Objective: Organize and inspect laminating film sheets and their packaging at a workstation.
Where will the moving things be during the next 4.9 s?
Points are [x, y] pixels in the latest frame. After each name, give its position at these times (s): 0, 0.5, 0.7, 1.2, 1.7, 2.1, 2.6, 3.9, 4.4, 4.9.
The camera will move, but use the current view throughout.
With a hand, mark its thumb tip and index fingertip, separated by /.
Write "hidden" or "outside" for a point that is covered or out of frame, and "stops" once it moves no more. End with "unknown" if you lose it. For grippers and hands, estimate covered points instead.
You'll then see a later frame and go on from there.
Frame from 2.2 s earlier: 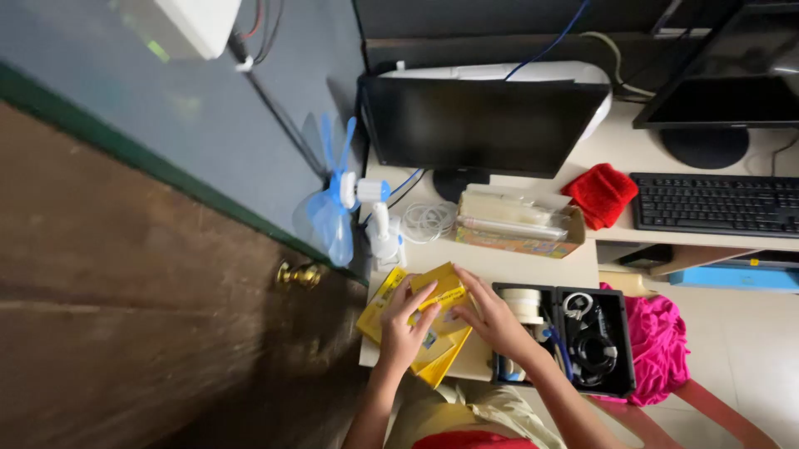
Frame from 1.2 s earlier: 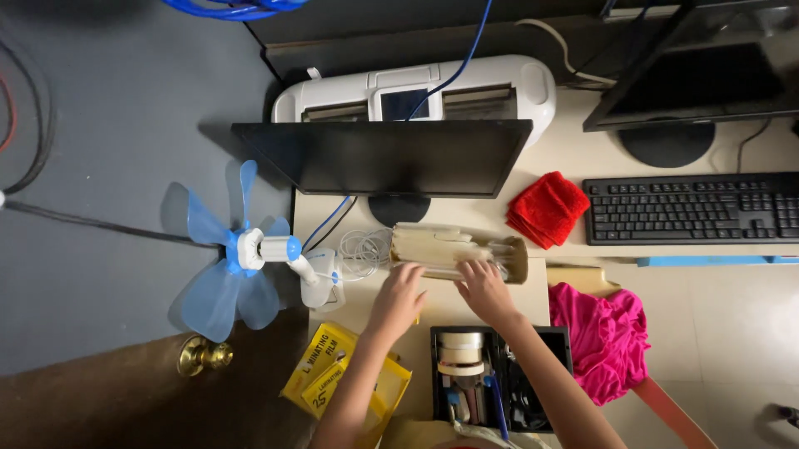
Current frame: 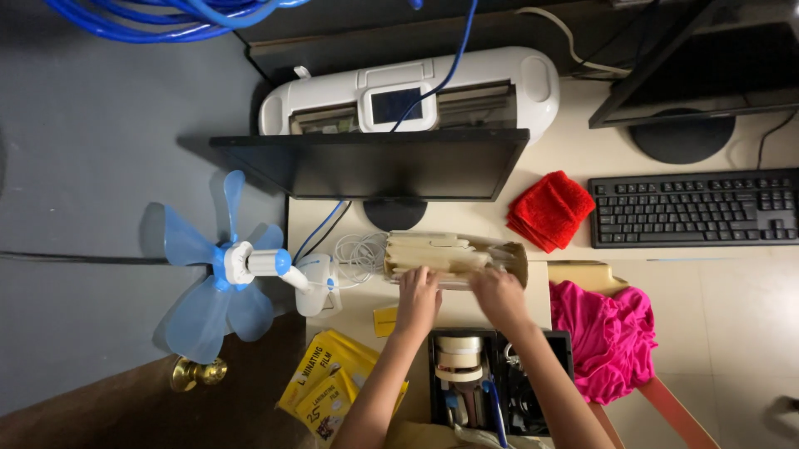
small yellow box: [327, 407] [327, 407] [327, 407] [327, 407] [327, 407] [327, 407] [327, 407] [361, 404] [365, 380] [316, 346]
stack of translucent laminating sheets: hidden hidden hidden hidden hidden [445, 253] [395, 298] [355, 409] [351, 355] [366, 391]
left hand: [437, 291]/[440, 273] [437, 286]/[439, 281] [434, 287]/[440, 281] [436, 289]/[430, 245] [438, 286]/[436, 264] [436, 288]/[434, 264] [390, 320]/[389, 299] [337, 427]/[334, 406] [339, 376]/[340, 355] [351, 407]/[346, 390]
right hand: [474, 277]/[478, 286] [503, 278]/[497, 264] [498, 266]/[494, 257] [461, 286]/[458, 281] [459, 263]/[454, 256] [465, 247]/[458, 244] [435, 298]/[430, 289] [372, 386]/[371, 349] [376, 344]/[376, 315] [357, 311]/[352, 295]

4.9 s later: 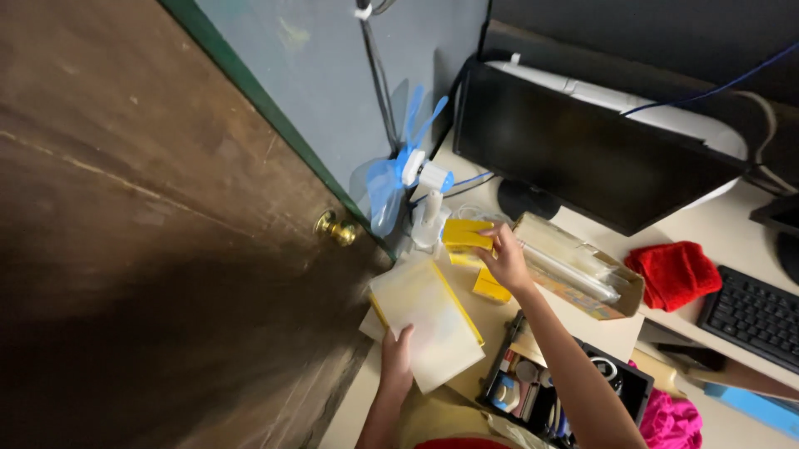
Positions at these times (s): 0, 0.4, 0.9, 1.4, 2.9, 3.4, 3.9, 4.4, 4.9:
small yellow box: [467, 238] [463, 253] [475, 259] stops
stack of translucent laminating sheets: [426, 323] [428, 324] [429, 316] [431, 310] [415, 301] [441, 283] [421, 274] [431, 294] [402, 327]
translucent laminating sheet: hidden hidden hidden hidden [490, 288] [474, 355] [478, 327] [456, 308] hidden
left hand: [410, 326]/[405, 314] [415, 330]/[392, 319] [413, 321]/[397, 305] [415, 321]/[409, 310] [395, 312]/[397, 309] [415, 313]/[415, 314] [397, 298]/[405, 299] [428, 308]/[416, 283] [385, 324]/[378, 316]
right hand: [474, 250]/[483, 232] [473, 264]/[478, 245] [460, 299]/[462, 284] [458, 310]/[459, 299] [523, 292]/[518, 301] [493, 335]/[501, 333] [501, 309]/[513, 309] [499, 296]/[503, 302] [439, 332]/[445, 324]

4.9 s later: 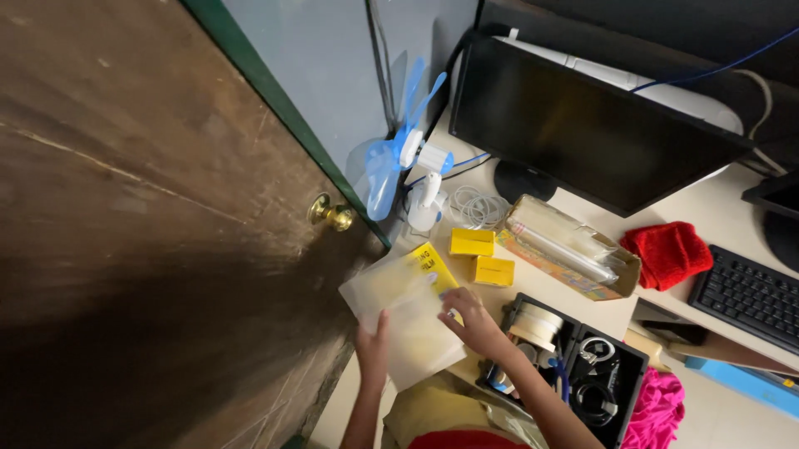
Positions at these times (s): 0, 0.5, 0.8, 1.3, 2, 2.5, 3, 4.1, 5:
large yellow laminating film box: [418, 293] [418, 293] [380, 310] [351, 305] [407, 304] [401, 315] [395, 326] [387, 307] [384, 311]
stack of translucent laminating sheets: [402, 314] [408, 312] [378, 335] [354, 325] [398, 310] [407, 313] [409, 302] [463, 324] [459, 329]
left hand: [385, 312]/[377, 304] [388, 313]/[389, 302] [358, 340]/[364, 332] [336, 325]/[343, 314] [387, 304]/[372, 286] [391, 310]/[382, 292] [376, 288]/[376, 274] [377, 304]/[387, 280] [407, 308]/[418, 278]
right hand: [440, 318]/[446, 311] [442, 304]/[448, 298] [412, 338]/[416, 328] [391, 332]/[395, 327] [430, 330]/[437, 326] [432, 322]/[446, 320] [427, 296]/[435, 296] [477, 333]/[485, 309] [479, 335]/[479, 307]

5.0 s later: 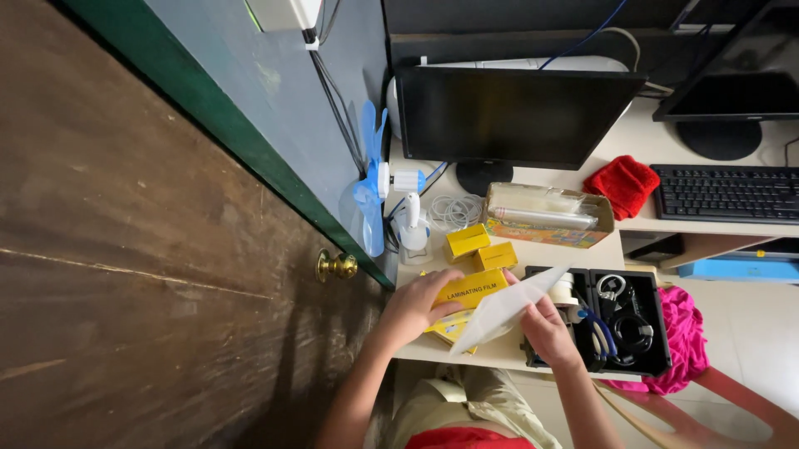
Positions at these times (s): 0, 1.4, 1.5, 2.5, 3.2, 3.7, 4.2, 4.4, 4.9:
large yellow laminating film box: [469, 294] [470, 282] [473, 282] [477, 287] [460, 291] [455, 293] stops
stack of translucent laminating sheets: [509, 308] [533, 269] [546, 271] [496, 261] stops
left hand: [461, 306]/[457, 276] [452, 293]/[456, 271] [453, 291]/[455, 270] [464, 304]/[462, 275] stops
right hand: [529, 305]/[515, 281] [544, 286]/[539, 274] [560, 286]/[558, 277] [505, 286]/[512, 278] [477, 287]/[470, 276] [460, 285]/[464, 277] [456, 287]/[459, 275] [459, 289]/[462, 280] [460, 274]/[467, 274]

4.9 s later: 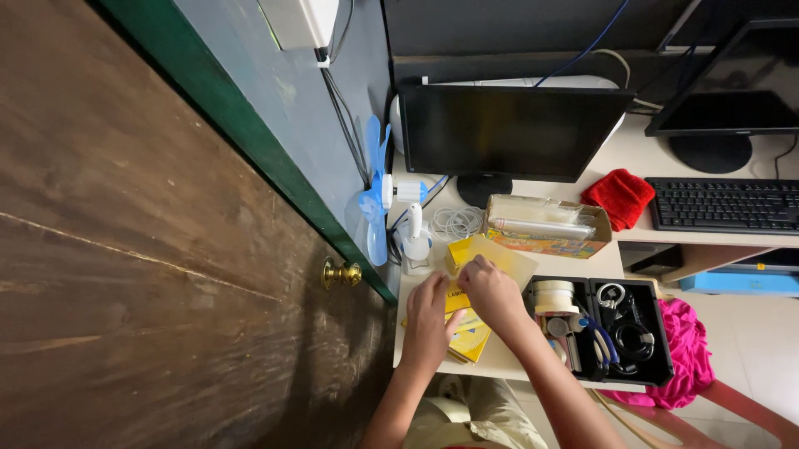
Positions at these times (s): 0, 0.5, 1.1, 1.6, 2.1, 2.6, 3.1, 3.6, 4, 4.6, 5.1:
large yellow laminating film box: [457, 302] [454, 297] [455, 300] [456, 304] [455, 302] [456, 301] [461, 298] [458, 303] [460, 301] [473, 299] [475, 297]
right hand: [462, 281]/[469, 281] [467, 286]/[468, 278] [458, 288]/[466, 285] [460, 290]/[467, 287] [459, 290]/[466, 288] [463, 289]/[465, 285] [458, 301]/[467, 285] [460, 288]/[465, 287] [467, 294]/[469, 290] [478, 309]/[482, 305] [480, 321]/[484, 314]

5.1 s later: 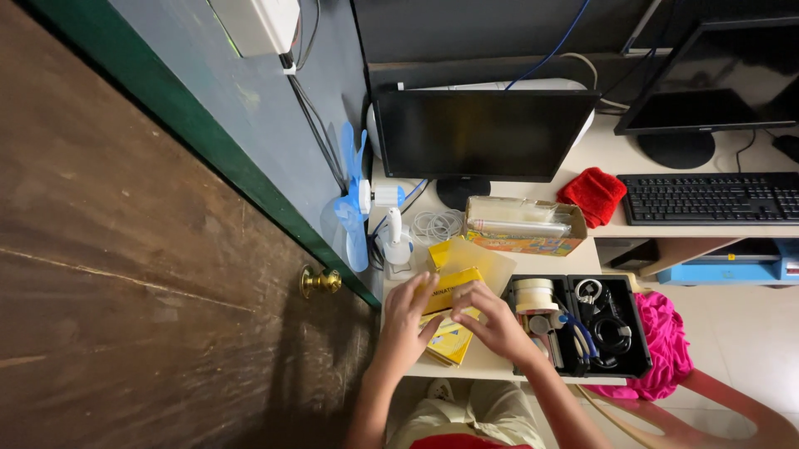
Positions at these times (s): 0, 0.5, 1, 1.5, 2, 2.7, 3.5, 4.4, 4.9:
left hand: [438, 318]/[433, 275] [444, 316]/[440, 284] [442, 322]/[451, 285] [443, 293]/[445, 272] [404, 275]/[399, 265] [438, 309]/[432, 287] [426, 289]/[423, 285] [421, 307]/[428, 293] [419, 308]/[428, 302]
right hand: [454, 320]/[458, 313] [458, 348]/[461, 341] [458, 355]/[463, 345] [461, 351]/[466, 339] [461, 358]/[462, 349] [482, 347]/[463, 325] [452, 317]/[445, 298] [502, 251]/[500, 240] [488, 258]/[479, 245]

